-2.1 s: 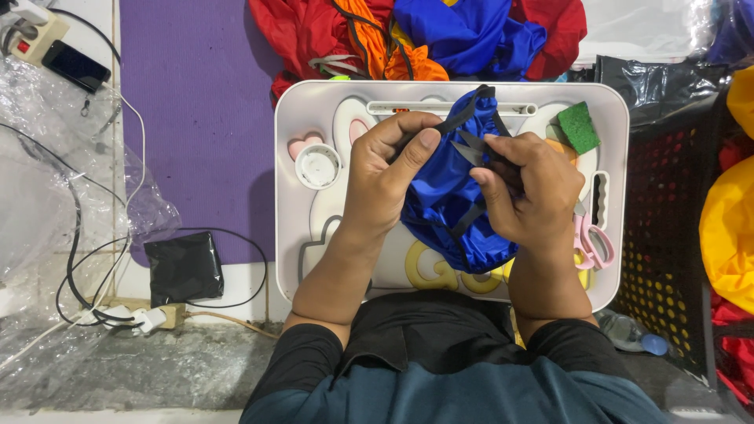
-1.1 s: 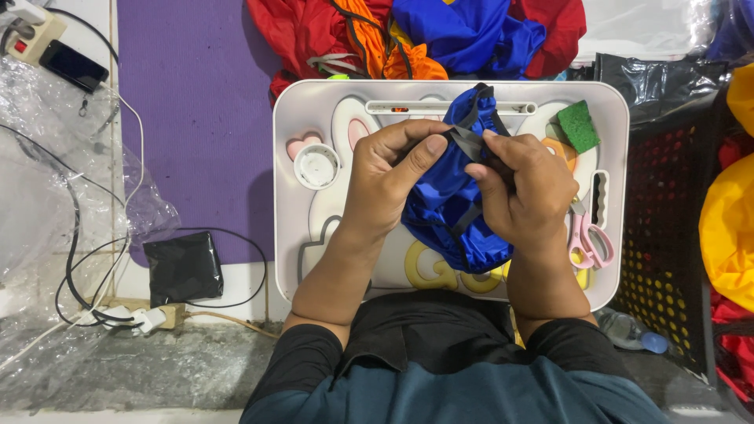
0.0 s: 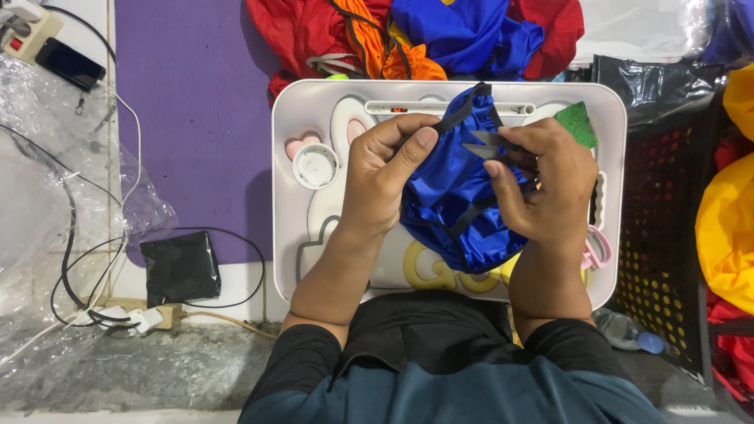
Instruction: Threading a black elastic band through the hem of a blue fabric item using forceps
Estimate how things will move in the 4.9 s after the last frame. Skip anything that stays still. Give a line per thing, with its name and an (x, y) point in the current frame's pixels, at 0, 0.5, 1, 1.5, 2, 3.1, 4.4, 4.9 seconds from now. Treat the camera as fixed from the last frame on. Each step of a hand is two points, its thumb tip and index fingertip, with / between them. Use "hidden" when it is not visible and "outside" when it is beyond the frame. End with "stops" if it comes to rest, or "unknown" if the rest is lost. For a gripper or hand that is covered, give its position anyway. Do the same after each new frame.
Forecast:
blue fabric cover with black elastic trim: (457, 185) (457, 187) (458, 187) (458, 187) (461, 186) (461, 186) (470, 189) (472, 185)
black thread snips: (500, 150) (488, 152) (486, 150) (485, 151) (526, 135) (519, 155) (523, 176) (541, 133)
left hand: (431, 133)/(441, 124) (440, 138)/(453, 132) (445, 142)/(457, 136) (446, 142)/(459, 136) (442, 138)/(454, 130) (437, 137)/(453, 129) (470, 156)/(477, 155) (450, 143)/(461, 144)
right hand: (480, 158)/(500, 125) (473, 160)/(488, 128) (473, 160)/(487, 125) (476, 158)/(488, 130) (527, 148)/(530, 111) (486, 166)/(515, 121) (480, 157)/(484, 149) (535, 150)/(537, 106)

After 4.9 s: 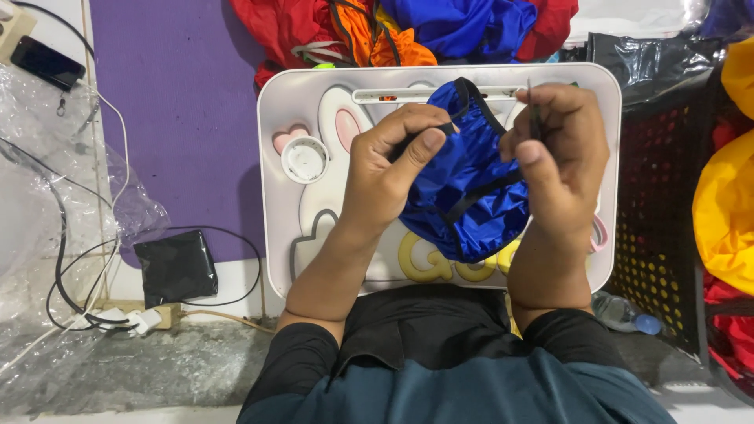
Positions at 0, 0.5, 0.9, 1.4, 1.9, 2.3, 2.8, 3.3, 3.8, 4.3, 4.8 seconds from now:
black thread snips: (535, 120) (488, 145) (481, 147) (495, 142) (507, 141) (491, 151) (482, 149) (483, 149) (499, 146) (485, 147) (480, 147)
left hand: (440, 134)/(452, 134) (419, 125)/(433, 119) (434, 130)/(447, 129) (438, 136)/(452, 137) (433, 136)/(444, 129) (440, 141)/(447, 141) (442, 141)/(454, 140) (439, 135)/(454, 137) (433, 127)/(455, 131) (438, 131)/(457, 133) (435, 134)/(452, 133)
right hand: (528, 139)/(530, 92) (475, 162)/(479, 128) (465, 159)/(464, 122) (483, 145)/(482, 119) (498, 155)/(496, 126) (483, 169)/(481, 138) (470, 159)/(471, 130) (473, 155)/(473, 129) (494, 157)/(488, 127) (479, 160)/(474, 125) (469, 155)/(470, 128)

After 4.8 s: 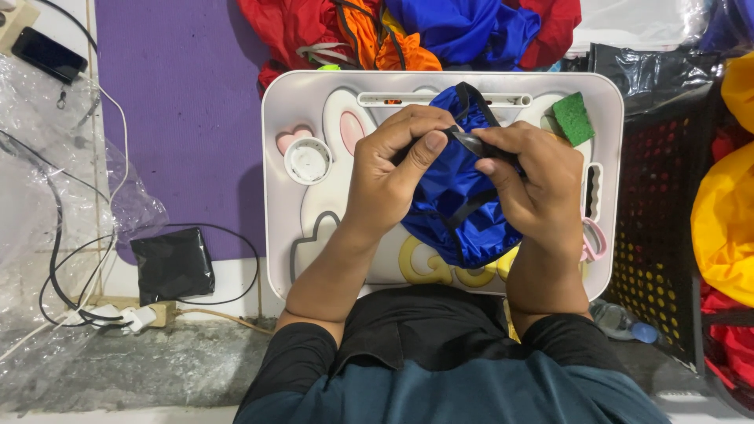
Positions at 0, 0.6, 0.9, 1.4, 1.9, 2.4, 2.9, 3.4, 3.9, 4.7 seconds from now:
blue fabric cover with black elastic trim: (459, 181) (464, 180) (463, 181) (461, 180) (461, 185) (460, 185) (459, 186) (465, 186) (469, 189) (472, 191)
black thread snips: (484, 148) (517, 152) (496, 151) (497, 149) (486, 151) (486, 154) (486, 154) (516, 157) (526, 163) (537, 154)
left hand: (440, 134)/(458, 134) (440, 133)/(456, 133) (436, 131)/(455, 131) (434, 131)/(450, 127) (445, 136)/(459, 132) (449, 142)/(462, 140) (441, 139)/(458, 141) (451, 149)/(467, 152) (461, 159)/(474, 168) (448, 168)/(468, 162)
right hand: (473, 156)/(474, 129) (512, 156)/(503, 137) (493, 156)/(482, 133) (490, 160)/(480, 134) (477, 161)/(471, 132) (477, 163)/(467, 133) (477, 161)/(473, 137) (478, 164)/(482, 135) (490, 153)/(493, 158) (506, 147)/(501, 157)

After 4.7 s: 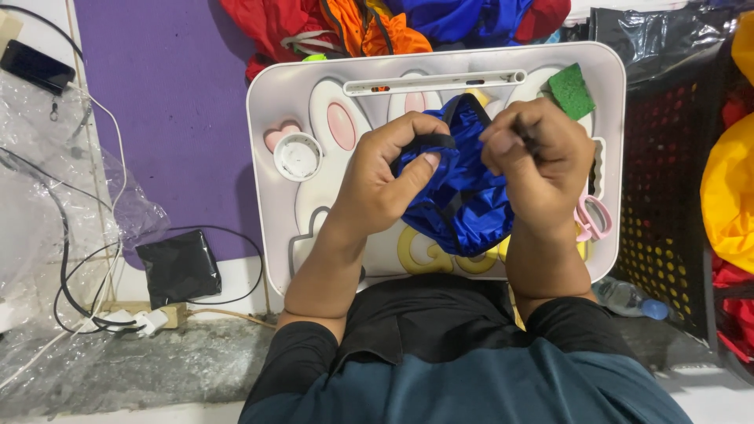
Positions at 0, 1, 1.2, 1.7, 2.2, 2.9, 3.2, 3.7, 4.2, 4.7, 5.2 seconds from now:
black thread snips: (525, 135) (469, 138) (467, 138) (490, 136) (507, 122) (600, 147) (508, 188) (517, 136) (521, 152) (549, 139) (534, 142)
left hand: (431, 156)/(452, 149) (428, 144)/(441, 127) (428, 143)/(442, 128) (427, 142)/(441, 127) (433, 146)/(445, 132) (441, 150)/(456, 134) (445, 147)/(455, 140) (432, 142)/(445, 144) (449, 152)/(453, 150) (423, 138)/(435, 138) (430, 144)/(450, 138)
right hand: (491, 130)/(488, 141) (452, 147)/(462, 107) (452, 147)/(462, 111) (476, 151)/(485, 115) (496, 133)/(492, 97) (538, 120)/(556, 120) (458, 134)/(461, 135) (480, 132)/(503, 99) (456, 155)/(463, 145) (490, 133)/(495, 115) (486, 139)/(483, 121)

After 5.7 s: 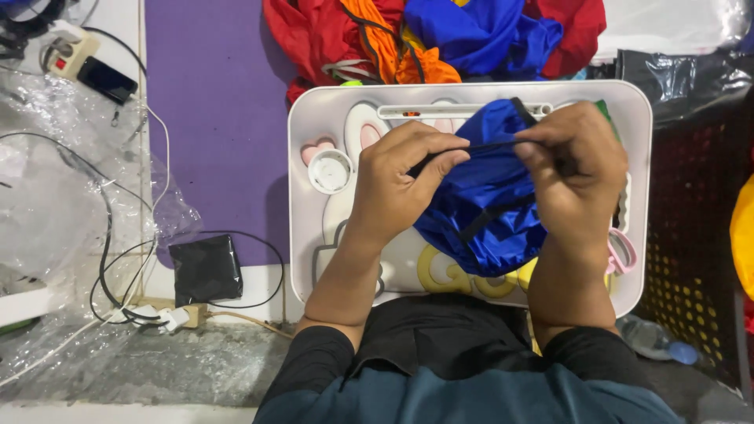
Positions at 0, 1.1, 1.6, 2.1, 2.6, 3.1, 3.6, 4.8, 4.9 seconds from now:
blue fabric cover with black elastic trim: (483, 191) (488, 178) (483, 181) (479, 185) (481, 183) (461, 168) (466, 166) (441, 193) (439, 194)
black thread snips: (563, 159) (622, 159) (630, 146) (571, 154) (519, 203) (581, 206) (622, 191) (574, 155) (556, 159)
left hand: (465, 159)/(464, 145) (423, 142)/(428, 139) (406, 136)/(410, 159) (442, 168)/(436, 155) (444, 158)/(446, 162) (403, 162)/(400, 173) (428, 156)/(430, 158) (414, 175)/(417, 174) (426, 173)/(429, 169)
right hand: (515, 144)/(525, 143) (578, 146)/(568, 151) (583, 138)/(576, 139) (521, 138)/(524, 123) (500, 153)/(507, 155) (551, 134)/(567, 164) (570, 141)/(582, 142) (529, 146)/(532, 151) (516, 150)/(519, 135)

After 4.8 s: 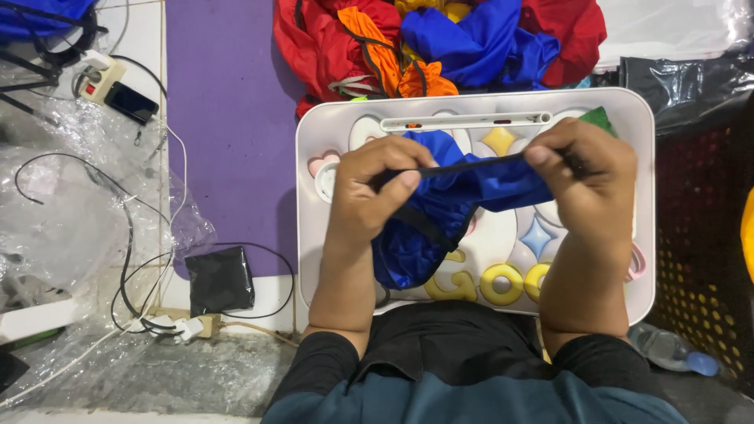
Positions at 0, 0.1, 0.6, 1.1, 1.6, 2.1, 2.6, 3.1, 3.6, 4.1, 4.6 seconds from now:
blue fabric cover with black elastic trim: (442, 201) (440, 203) (440, 210) (468, 196) (470, 200) (467, 200) (463, 197) (464, 192) (465, 192) (467, 192) (456, 209)
black thread snips: (574, 163) (556, 166) (542, 201) (608, 181) (632, 171) (611, 163) (600, 153) (597, 151) (597, 150) (576, 154) (515, 200)
left hand: (414, 184)/(416, 183) (425, 182)/(428, 178) (451, 187)/(461, 168) (444, 174)/(430, 171) (420, 186)/(425, 186) (402, 178)/(398, 182) (392, 170)/(399, 174) (390, 159)/(402, 161) (393, 160)/(402, 162) (416, 159)/(427, 161) (460, 186)/(464, 174)
right hand: (529, 154)/(532, 159) (516, 158)/(518, 144) (493, 185)/(496, 175) (562, 167)/(563, 169) (580, 164)/(582, 163) (565, 158)/(566, 157) (556, 148)/(555, 148) (556, 147)/(548, 149) (554, 144)/(550, 146) (539, 148)/(534, 147) (473, 171)/(478, 162)

